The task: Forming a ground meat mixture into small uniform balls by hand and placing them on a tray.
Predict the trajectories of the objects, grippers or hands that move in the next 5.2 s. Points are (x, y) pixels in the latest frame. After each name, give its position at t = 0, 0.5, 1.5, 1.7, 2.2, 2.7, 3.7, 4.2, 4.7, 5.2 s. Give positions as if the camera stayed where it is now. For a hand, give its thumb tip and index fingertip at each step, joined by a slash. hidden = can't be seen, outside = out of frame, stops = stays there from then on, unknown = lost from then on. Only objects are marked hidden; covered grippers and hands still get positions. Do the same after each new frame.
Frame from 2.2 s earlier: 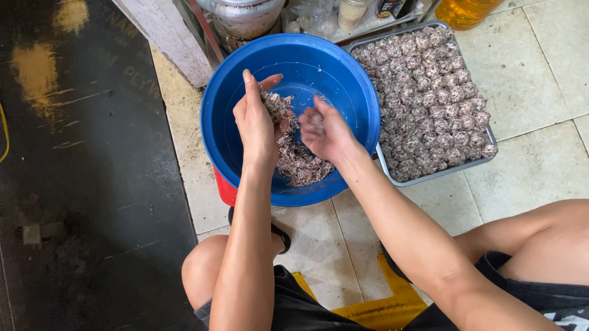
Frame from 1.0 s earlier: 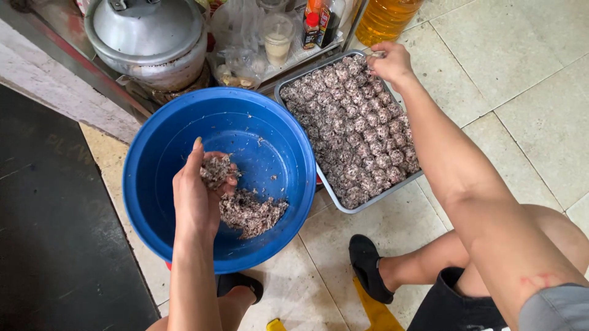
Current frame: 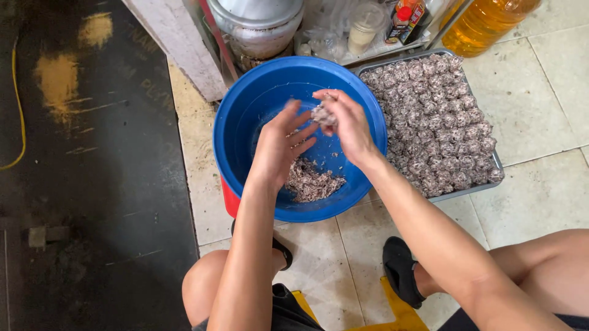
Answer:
speckled meatball: (324, 114) (331, 109) (327, 127) (326, 129) (330, 136) (332, 131) (443, 76) hidden hidden hidden
large clump of ground meat mixture: hidden hidden (292, 143) (292, 143) (292, 143) (292, 143) (292, 143) (290, 141) (304, 123) (308, 117)
left hand: (279, 100)/(294, 103) (317, 124)/(315, 116) (285, 100)/(284, 103) (285, 101)/(284, 104) (287, 99)/(287, 102) (284, 99)/(286, 101) (292, 90)/(292, 94) (263, 93)/(266, 90) (256, 91)/(266, 91) (265, 92)/(270, 96)
right hand: (319, 104)/(312, 98) (310, 96)/(320, 116) (330, 104)/(321, 106) (328, 104)/(323, 118) (338, 105)/(329, 119) (335, 112)/(328, 120) (442, 74)/(440, 70) (286, 136)/(287, 117) (304, 127)/(297, 114) (307, 120)/(295, 106)

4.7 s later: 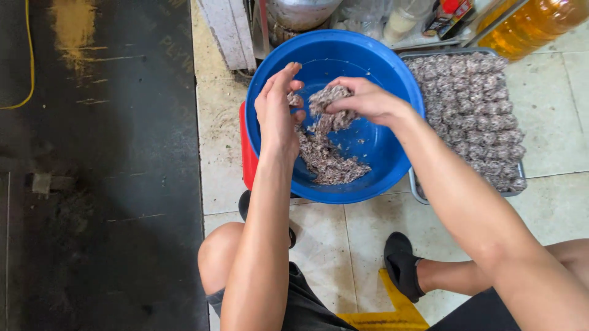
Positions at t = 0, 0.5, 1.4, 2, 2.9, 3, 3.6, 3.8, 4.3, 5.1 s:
large clump of ground meat mixture: (331, 108) (346, 103) (327, 117) (316, 104) (306, 99) (304, 97) (310, 100) (310, 100) (312, 101) (316, 94)
speckled meatball: hidden hidden (343, 89) (363, 102) (364, 105) (366, 96) (354, 118) (348, 114) (342, 123) (387, 114)
left hand: (290, 65)/(298, 66) (298, 68)/(298, 73) (307, 73)/(332, 72) (299, 60)/(309, 75) (305, 73)/(302, 70) (301, 71)/(298, 69) (305, 69)/(302, 67) (303, 68)/(301, 66) (307, 70)/(306, 67) (307, 64)/(311, 55)
right hand: (330, 111)/(323, 96) (342, 105)/(327, 87) (313, 81)/(328, 91) (373, 74)/(367, 90) (354, 82)/(345, 77) (370, 72)/(354, 74) (361, 82)/(351, 102) (356, 98)/(344, 101) (350, 97)/(343, 109) (397, 88)/(384, 98)

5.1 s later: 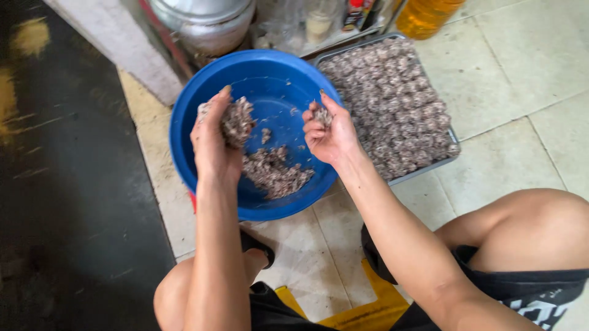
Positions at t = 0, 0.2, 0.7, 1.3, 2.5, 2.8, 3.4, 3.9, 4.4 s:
large clump of ground meat mixture: (234, 120) (232, 118) (245, 114) (248, 127) (260, 123) (258, 123) (235, 125) stops
speckled meatball: (322, 118) (373, 86) (402, 52) hidden hidden hidden hidden hidden hidden
speckled meatball: hidden hidden hidden hidden (268, 98) (267, 97) (299, 110) (279, 124) (288, 141)
left hand: (222, 95)/(227, 86) (221, 88)/(226, 83) (231, 82)/(239, 81) (224, 104)/(249, 100) (240, 96)/(264, 97) (236, 96)/(260, 99) (226, 101)/(234, 105) (221, 103)/(230, 99) (225, 105)/(233, 104)
right hand: (324, 93)/(315, 105) (368, 61)/(371, 74) (396, 52)/(398, 45) (256, 107)/(252, 99) (237, 89)/(253, 96) (232, 94)/(249, 103) (300, 82)/(298, 94) (288, 104)/(271, 109) (287, 110)/(287, 128)

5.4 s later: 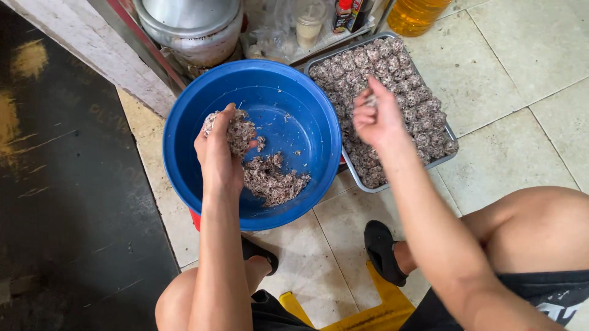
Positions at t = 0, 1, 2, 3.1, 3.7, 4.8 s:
large clump of ground meat mixture: (237, 132) (250, 136) (248, 132) (240, 132) (241, 132) (252, 133)
speckled meatball: hidden hidden hidden (292, 138) (273, 125) (293, 118)
left hand: (226, 109)/(234, 106) (193, 109)/(219, 99) (227, 109)/(251, 123) (212, 97)/(247, 114) (218, 108)/(245, 115) (256, 120)/(261, 118)
right hand: (376, 75)/(367, 91) (237, 123)/(241, 122) (232, 106)/(233, 105) (293, 107)/(285, 120) (244, 128)/(243, 123) (268, 117)/(261, 108)

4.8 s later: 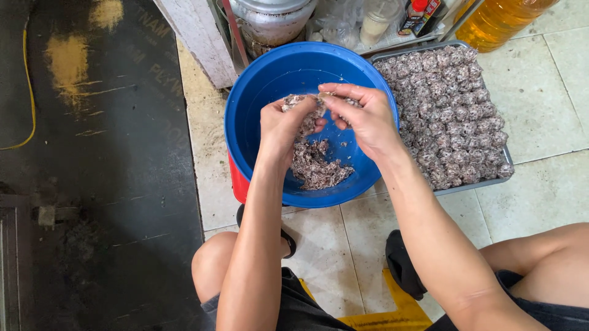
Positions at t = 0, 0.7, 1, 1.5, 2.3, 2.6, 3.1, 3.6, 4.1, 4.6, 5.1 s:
large clump of ground meat mixture: (306, 113) (299, 116) (306, 118) (307, 99) (297, 102) (275, 113) (279, 111) (308, 110) (309, 112) (307, 129) (309, 116)
speckled meatball: (351, 105) (349, 105) (352, 104) (348, 121) (330, 111) (321, 98) (359, 95) (433, 86) hidden hidden hidden
left hand: (314, 100)/(317, 100) (305, 95)/(311, 100) (315, 105)/(316, 108) (310, 80)/(313, 85) (296, 71)/(297, 80) (268, 78)/(271, 87) (282, 76)/(289, 82) (304, 74)/(316, 84) (287, 76)/(319, 91) (285, 76)/(285, 74) (293, 86)/(326, 105)
right hand: (327, 100)/(320, 90) (332, 104)/(331, 74) (338, 109)/(337, 66) (347, 92)/(344, 104) (330, 89)/(330, 100) (329, 83)/(314, 88) (371, 69)/(356, 82) (424, 95)/(428, 78) (365, 78)/(365, 66) (302, 93)/(297, 114) (303, 85)/(303, 99)

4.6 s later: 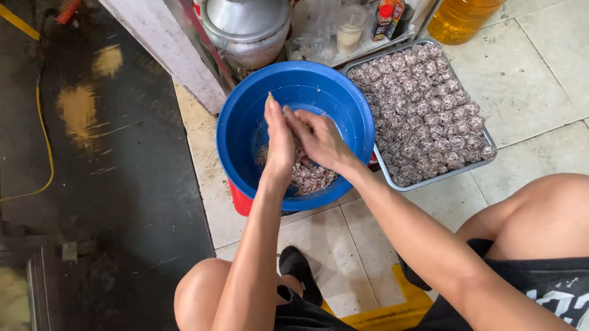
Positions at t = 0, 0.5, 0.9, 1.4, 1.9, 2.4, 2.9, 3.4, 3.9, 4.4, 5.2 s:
large clump of ground meat mixture: (298, 145) (298, 133) (305, 144) (302, 134) (284, 121) (289, 118) (289, 118) (291, 117) (288, 115) (295, 118) (309, 106)
speckled meatball: hidden hidden (317, 121) (324, 121) (332, 121) (321, 136) (331, 140) (331, 146) (402, 114) (435, 85) hidden
left hand: (272, 100)/(274, 98) (280, 108)/(315, 121) (291, 114)/(312, 121) (289, 107)/(308, 118) (275, 102)/(282, 103) (285, 98)/(290, 102) (285, 94)/(289, 102) (286, 95)/(290, 101) (284, 90)/(286, 100) (291, 94)/(295, 104) (269, 88)/(285, 95)
right hand: (288, 113)/(288, 132) (287, 107)/(290, 119) (293, 115)/(299, 117) (303, 104)/(296, 109) (335, 100)/(331, 109) (328, 114)/(319, 126) (331, 116)/(331, 133) (332, 123)/(329, 138) (411, 89)/(401, 104) (429, 84)/(430, 76) (316, 86)/(310, 92)

